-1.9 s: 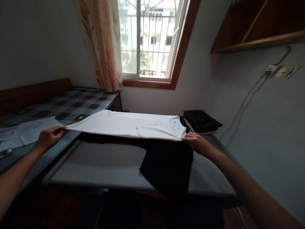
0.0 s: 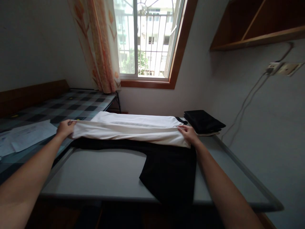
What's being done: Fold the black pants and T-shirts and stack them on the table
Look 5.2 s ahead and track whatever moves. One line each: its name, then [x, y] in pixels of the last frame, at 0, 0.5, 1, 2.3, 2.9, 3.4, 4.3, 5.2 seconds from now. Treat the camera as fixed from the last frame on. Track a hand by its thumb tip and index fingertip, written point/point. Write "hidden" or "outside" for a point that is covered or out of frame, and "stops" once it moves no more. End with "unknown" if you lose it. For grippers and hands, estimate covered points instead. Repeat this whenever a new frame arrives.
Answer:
left hand: [79, 123]/[78, 124] [69, 121]/[67, 125] [72, 121]/[70, 123] [141, 129]/[139, 129] [141, 130]/[139, 130] [141, 130]/[139, 130] [141, 130]/[139, 130] [148, 147]/[149, 145]
right hand: [177, 128]/[176, 128] [176, 130]/[174, 130] [176, 132]/[176, 131] [186, 144]/[188, 145] [187, 144]/[187, 145] [187, 145]/[192, 149] [170, 132]/[171, 132] [182, 134]/[186, 137]

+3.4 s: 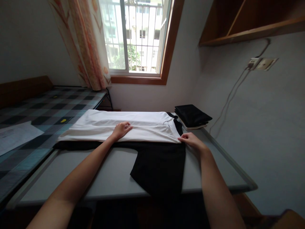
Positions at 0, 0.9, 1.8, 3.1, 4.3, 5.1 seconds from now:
left hand: [132, 127]/[130, 127] [132, 127]/[131, 127] [140, 143]/[140, 141] [141, 143]/[142, 145] [128, 135]/[130, 135] unknown
right hand: [177, 138]/[182, 142] [161, 127]/[162, 127] [172, 128]/[176, 131] [175, 128]/[181, 131] [167, 129]/[167, 128] [168, 128]/[170, 129]

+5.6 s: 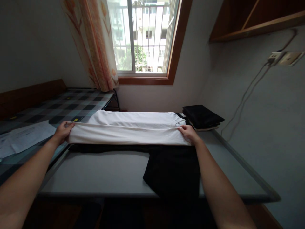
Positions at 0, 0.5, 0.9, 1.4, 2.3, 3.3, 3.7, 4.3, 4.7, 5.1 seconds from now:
right hand: [177, 128]/[177, 130] [177, 129]/[179, 128] [179, 133]/[183, 134] [179, 129]/[180, 128] [177, 128]/[178, 127] [161, 133]/[162, 126] [168, 130]/[169, 125] [165, 132]/[166, 135] stops

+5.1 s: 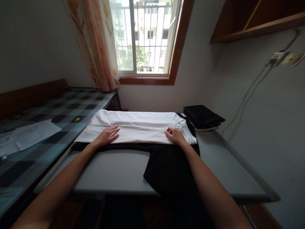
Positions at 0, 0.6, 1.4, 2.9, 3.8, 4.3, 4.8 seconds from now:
right hand: [165, 132]/[166, 134] [165, 132]/[167, 134] [165, 132]/[166, 134] [169, 112]/[168, 112] [162, 113]/[165, 113] [165, 106]/[166, 105] [165, 108]/[164, 106]

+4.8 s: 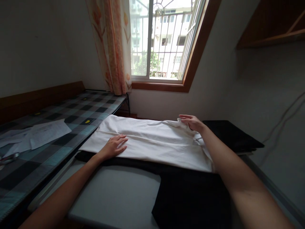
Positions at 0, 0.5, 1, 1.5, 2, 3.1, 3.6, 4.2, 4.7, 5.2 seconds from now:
left hand: [126, 147]/[128, 140] [126, 146]/[128, 140] [126, 146]/[128, 140] [126, 146]/[128, 140] [126, 146]/[128, 140] [134, 136]/[133, 134] [156, 124]/[155, 120] [158, 124]/[158, 119] [159, 117]/[157, 112] [158, 120]/[159, 114]
right hand: [180, 121]/[179, 117] [171, 126]/[175, 126] [184, 114]/[183, 114] unknown

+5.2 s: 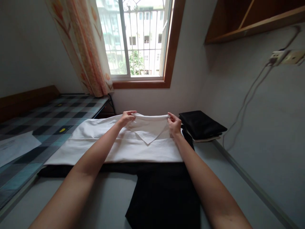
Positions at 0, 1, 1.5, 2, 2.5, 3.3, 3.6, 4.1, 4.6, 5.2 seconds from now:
left hand: [136, 118]/[137, 112] [135, 114]/[137, 114] [136, 114]/[136, 114] [142, 116]/[140, 113] [146, 125]/[147, 123] [137, 125]/[139, 127] [138, 128]/[140, 130] [139, 129]/[140, 130] [138, 130]/[138, 132] [126, 126]/[125, 124]
right hand: [167, 117]/[168, 112] [169, 119]/[168, 117] [168, 119]/[168, 117] [163, 116]/[163, 115] [160, 125]/[157, 124] [159, 128]/[155, 129] [161, 131]/[158, 132] [161, 134]/[161, 135] [152, 129]/[153, 132] [150, 133]/[151, 134]

